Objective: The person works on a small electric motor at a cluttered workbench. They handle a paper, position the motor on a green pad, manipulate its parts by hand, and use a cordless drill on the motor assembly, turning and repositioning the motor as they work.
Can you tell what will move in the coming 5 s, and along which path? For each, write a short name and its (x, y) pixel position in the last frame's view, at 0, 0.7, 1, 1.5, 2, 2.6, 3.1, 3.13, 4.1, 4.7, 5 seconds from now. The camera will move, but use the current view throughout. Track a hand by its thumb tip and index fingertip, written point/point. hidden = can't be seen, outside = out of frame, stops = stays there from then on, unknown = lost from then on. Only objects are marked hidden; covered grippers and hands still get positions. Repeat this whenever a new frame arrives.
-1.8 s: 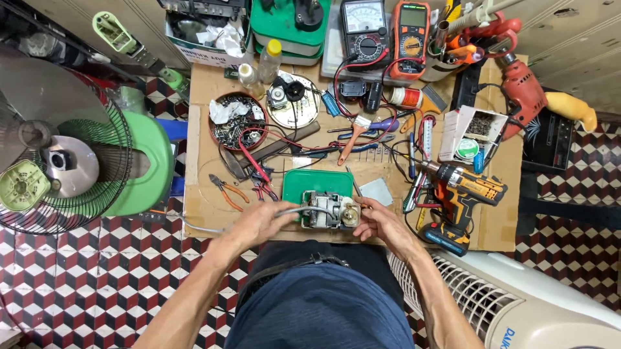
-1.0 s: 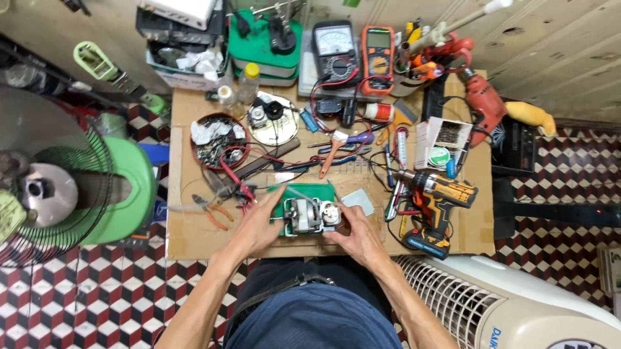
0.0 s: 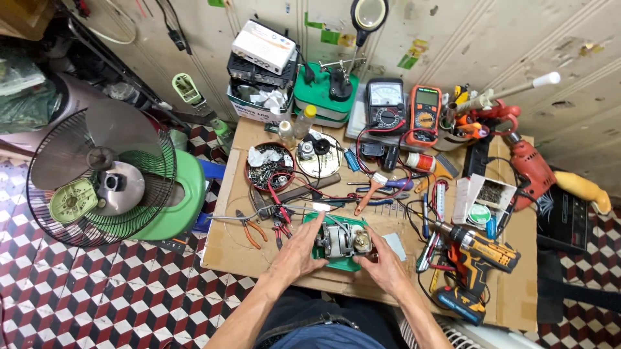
small metal electric motor: (343, 240) (339, 241) (339, 241) (339, 241) (339, 241) (343, 237) (340, 235) (340, 236) (339, 236) stops
crumpled white tissue paper: (260, 156) (260, 149) (268, 150) (254, 145) (291, 294) (339, 253) (332, 241) (332, 241) (336, 233) (332, 223) (334, 234)
left hand: (324, 265)/(320, 210) (257, 166)/(254, 153) (261, 158)/(258, 149) (250, 158)/(244, 153) (298, 317)/(296, 306) (330, 261)/(325, 221) (327, 247)/(332, 217) (327, 246)/(331, 216) (328, 254)/(336, 218) stops
right hand: (356, 260)/(368, 225) (367, 264)/(386, 237) (387, 286)/(411, 268) (386, 317)/(402, 299) (307, 304)/(308, 282) (342, 259)/(350, 247) (329, 247)/(335, 237) (326, 249)/(333, 238) (335, 248)/(337, 235) (335, 230)/(338, 221) (334, 249)/(337, 236)

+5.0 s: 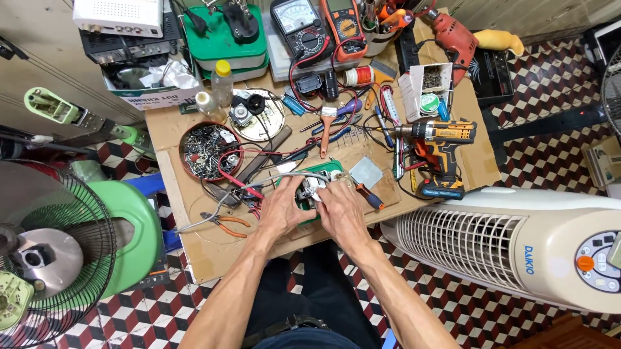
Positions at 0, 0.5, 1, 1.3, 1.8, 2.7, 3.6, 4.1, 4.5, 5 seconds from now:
small metal electric motor: (312, 191) (309, 190) (321, 185) (321, 184) (321, 184) (310, 190) (316, 186) (319, 187) (313, 197) (324, 180)
crumpled white tissue paper: (312, 188) (308, 172) (317, 196) (318, 195) (327, 191) (295, 175) (312, 198) (183, 150) stops
left hand: (314, 212)/(305, 172) (314, 215)/(302, 173) (317, 209)/(304, 172) (311, 203)/(300, 171) (315, 208)/(300, 172) (319, 211)/(300, 173) (306, 207)/(292, 173) (313, 209)/(293, 174) (314, 200)/(292, 190) (312, 191)/(280, 190)
right hand: (320, 203)/(317, 189) (315, 181)/(312, 171) (316, 205)/(321, 194) (315, 202)/(319, 192) (324, 193)/(328, 188) (305, 182)/(301, 173) (295, 213)/(293, 198) (230, 203)/(223, 170) (433, 191)/(438, 184) (426, 153)/(425, 149)

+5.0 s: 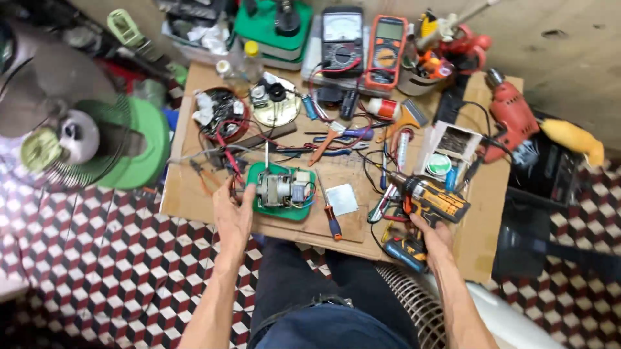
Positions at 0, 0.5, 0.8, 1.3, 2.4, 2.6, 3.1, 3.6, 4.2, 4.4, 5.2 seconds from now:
yellow and black cordless drill: (432, 208) (483, 234) (383, 205) (355, 191) stops
left hand: (258, 191)/(236, 177) (251, 183)/(234, 190) (259, 172)/(247, 165) (247, 167)/(256, 169) (242, 171)/(257, 170) (243, 170)/(257, 171) (244, 171)/(257, 171) (244, 170)/(258, 171) (245, 170)/(259, 170) (245, 169)/(258, 170) (256, 162)/(261, 175)
right hand: (411, 220)/(416, 217) (458, 240)/(453, 222) (371, 213)/(365, 203) (350, 206)/(344, 205) stops

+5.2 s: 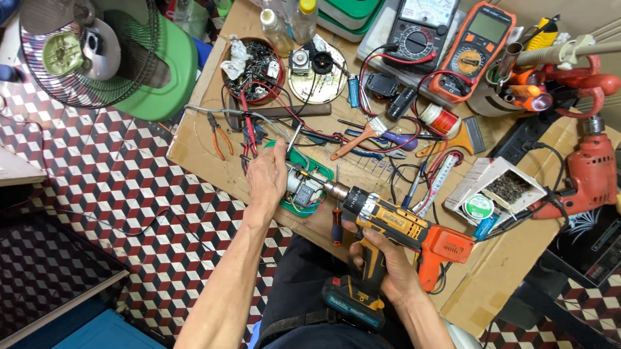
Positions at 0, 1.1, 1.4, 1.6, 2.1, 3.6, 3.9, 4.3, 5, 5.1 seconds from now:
yellow and black cordless drill: (385, 231) (383, 225) (385, 225) (386, 226) (386, 227) (386, 228) (387, 229) (404, 236) (383, 235) (383, 235)
right hand: (370, 230)/(359, 220) (365, 226)/(357, 223) (367, 226)/(360, 224) (369, 226)/(359, 222) (370, 228)/(365, 228) (372, 229)/(365, 223) (374, 230)/(365, 223) (385, 241)/(368, 242) (363, 241)/(350, 244) (363, 241)/(349, 244)

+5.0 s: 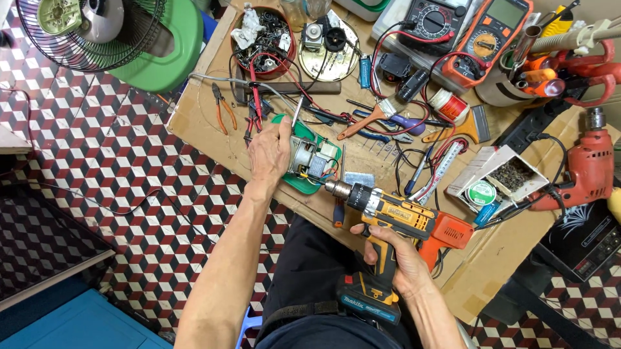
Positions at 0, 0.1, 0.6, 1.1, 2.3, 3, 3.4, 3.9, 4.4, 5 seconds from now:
left hand: (285, 118)/(287, 131) (285, 118)/(288, 131) (285, 118)/(288, 130) (284, 118)/(287, 132) (284, 125)/(297, 126) (283, 116)/(296, 124) stops
right hand: (372, 227)/(358, 230) (372, 227)/(357, 230) (372, 228)/(357, 231) (373, 230)/(361, 230) (374, 231)/(369, 230) (376, 229)/(369, 227) stops

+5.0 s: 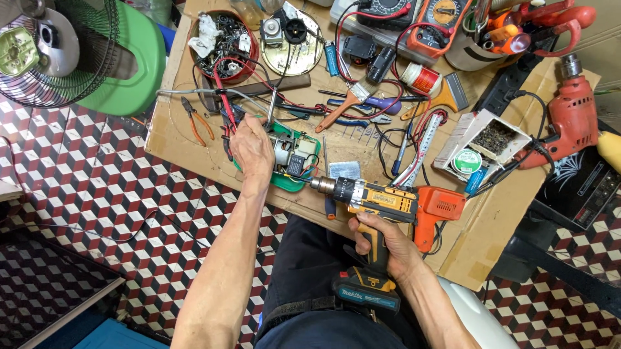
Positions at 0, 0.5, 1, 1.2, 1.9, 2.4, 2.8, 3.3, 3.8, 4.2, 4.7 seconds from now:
small metal electric motor: (291, 155) (296, 152) (294, 150) (293, 153) (284, 155) (286, 148) (268, 149) (264, 148) (260, 150) (267, 153) (284, 151)
yellow and black cordless drill: (380, 209) (433, 228) (473, 225) (464, 212) (464, 204) (452, 214) stops
left hand: (249, 115)/(264, 120) (260, 115)/(272, 118) (259, 119)/(262, 125) (249, 149)/(245, 136) (229, 154)/(237, 153) (238, 137)/(245, 140) (235, 135)/(246, 140) (235, 134)/(244, 141) (236, 136)/(247, 143) (233, 169)/(226, 136) (262, 162)/(270, 127)
right hand: (362, 216)/(356, 213) (416, 233)/(400, 230) (460, 224)/(445, 215) (455, 213)/(439, 207) (444, 217)/(468, 222) (309, 199)/(337, 184) (254, 174)/(275, 128) (245, 172)/(255, 121) (242, 171)/(255, 122) (282, 180)/(283, 179) (285, 170)/(286, 171)

